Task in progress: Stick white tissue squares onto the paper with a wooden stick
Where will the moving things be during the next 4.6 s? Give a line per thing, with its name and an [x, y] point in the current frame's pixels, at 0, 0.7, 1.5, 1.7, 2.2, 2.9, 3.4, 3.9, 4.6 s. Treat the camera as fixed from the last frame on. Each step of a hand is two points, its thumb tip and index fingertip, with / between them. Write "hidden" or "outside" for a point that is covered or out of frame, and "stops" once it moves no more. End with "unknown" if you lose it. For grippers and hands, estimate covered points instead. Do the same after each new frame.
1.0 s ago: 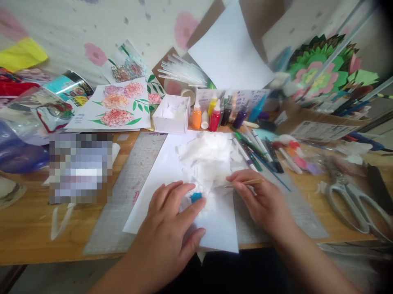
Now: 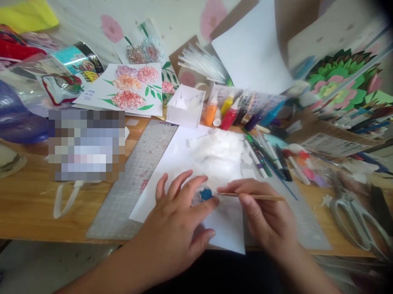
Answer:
wooden stick: [252, 196] [251, 193] [255, 190] [242, 189] [241, 195] [261, 191] [240, 196] [241, 188] [254, 192]
left hand: [203, 225]/[220, 202] [208, 225]/[213, 208] [208, 226]/[216, 210] [208, 229]/[217, 212] [202, 214]/[208, 197] [204, 227]/[214, 205] [205, 224]/[210, 206] [211, 228]/[213, 206] [207, 217]/[207, 196]
right hand: [241, 198]/[234, 195] [245, 195]/[239, 194] [248, 188]/[245, 188] [232, 189]/[228, 189] [234, 192]/[230, 192] [247, 189]/[239, 186] [232, 197]/[221, 199] [233, 190]/[228, 190] [243, 188]/[238, 190]

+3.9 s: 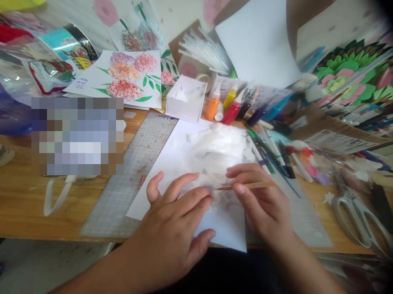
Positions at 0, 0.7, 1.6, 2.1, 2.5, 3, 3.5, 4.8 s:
wooden stick: [246, 185] [259, 190] [273, 183] [284, 178] [290, 179] [271, 186] [254, 188] [280, 186]
left hand: [212, 226]/[215, 203] [208, 215]/[208, 193] [202, 222]/[215, 202] [207, 225]/[216, 203] [210, 227]/[216, 204] [211, 224]/[216, 204] [210, 225]/[218, 204] [210, 224]/[213, 204]
right hand: [237, 188]/[232, 188] [247, 185]/[242, 187] [263, 180]/[254, 180] [275, 175]/[265, 179] [283, 179]/[275, 178] [261, 186]/[254, 188] [240, 189]/[231, 185] [273, 186]/[268, 187]

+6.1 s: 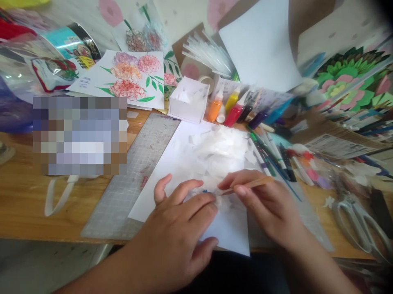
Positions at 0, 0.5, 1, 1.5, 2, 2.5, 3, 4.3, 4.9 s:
wooden stick: [247, 185] [233, 184] [244, 183] [260, 187] [267, 190] [277, 185] [283, 185] [290, 194] [280, 201]
left hand: [211, 233]/[220, 216] [213, 232]/[219, 216] [212, 221]/[213, 207] [215, 235]/[218, 214] [206, 230]/[217, 213] [212, 231]/[218, 215] [212, 232]/[218, 217] unknown
right hand: [237, 189]/[231, 192] [224, 184]/[223, 192] [236, 183]/[231, 184] [250, 187]/[248, 188] [259, 189]/[254, 189] [265, 184]/[258, 185] [265, 185]/[257, 183] [288, 191]/[278, 196] [285, 204]/[267, 203]

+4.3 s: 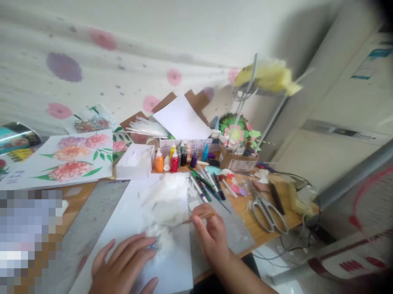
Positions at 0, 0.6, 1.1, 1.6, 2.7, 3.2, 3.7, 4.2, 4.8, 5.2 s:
wooden stick: [198, 218] [189, 226] [194, 221] [202, 213] [201, 213] [203, 212] [187, 213] [176, 215] [168, 231] [199, 211]
right hand: [196, 216]/[192, 223] [188, 227]/[185, 232] [192, 220]/[190, 223] [197, 214]/[195, 215] [199, 213]/[196, 219] [198, 215]/[195, 219] [180, 215]/[173, 219] [173, 221]/[167, 222] [161, 234]/[156, 236] [196, 214]/[192, 216]

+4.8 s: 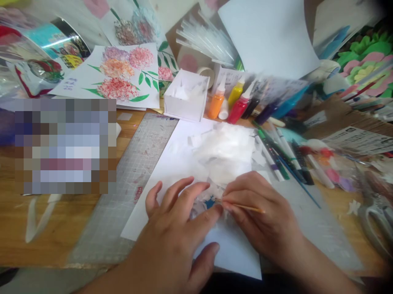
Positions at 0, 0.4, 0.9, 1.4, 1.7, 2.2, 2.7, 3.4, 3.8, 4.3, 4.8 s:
wooden stick: [241, 206] [302, 197] [293, 206] [243, 196] [267, 185] [255, 191] [256, 183] [237, 189] [253, 184] [238, 192] [237, 195]
left hand: [201, 239]/[223, 212] [201, 228]/[212, 202] [205, 230]/[221, 207] [204, 238]/[226, 208] [212, 238]/[223, 212] [212, 238]/[223, 212] [212, 237]/[223, 211] [212, 237]/[223, 210] [207, 234]/[213, 218] [197, 217]/[201, 190] [198, 218]/[201, 187]
right hand: [227, 202]/[222, 204] [287, 196]/[286, 199] [280, 204]/[271, 206] [231, 199]/[226, 204] [256, 188]/[249, 189] [241, 191]/[233, 193] [246, 184]/[241, 186] [228, 191]/[225, 198] [239, 185]/[236, 190] [237, 185]/[237, 197] [232, 192]/[232, 204]

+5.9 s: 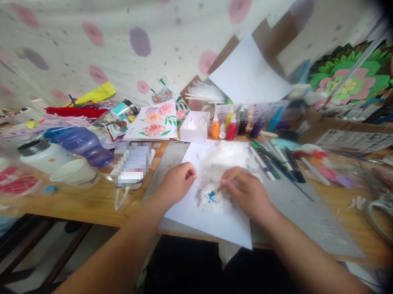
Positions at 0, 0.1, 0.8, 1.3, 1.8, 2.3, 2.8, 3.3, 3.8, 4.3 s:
wooden stick: [228, 180] [228, 181] [228, 181] [229, 179] [227, 182] [237, 175] [233, 178] [237, 176] [226, 181] [227, 181]
left hand: [195, 176]/[195, 177] [198, 181]/[199, 177] [202, 183]/[202, 176] [200, 176]/[203, 178] [211, 195]/[214, 198] [205, 184]/[206, 186] [203, 177]/[201, 174] [209, 191]/[214, 192] [210, 192]/[214, 193] [210, 190]/[212, 189]
right hand: [223, 180]/[225, 189] [223, 180]/[225, 189] [225, 178]/[227, 187] [225, 177]/[228, 186] [225, 179]/[226, 189] [232, 175]/[231, 179] [229, 178]/[229, 184] [233, 174]/[232, 181] [221, 181]/[224, 189] [221, 181]/[223, 189]

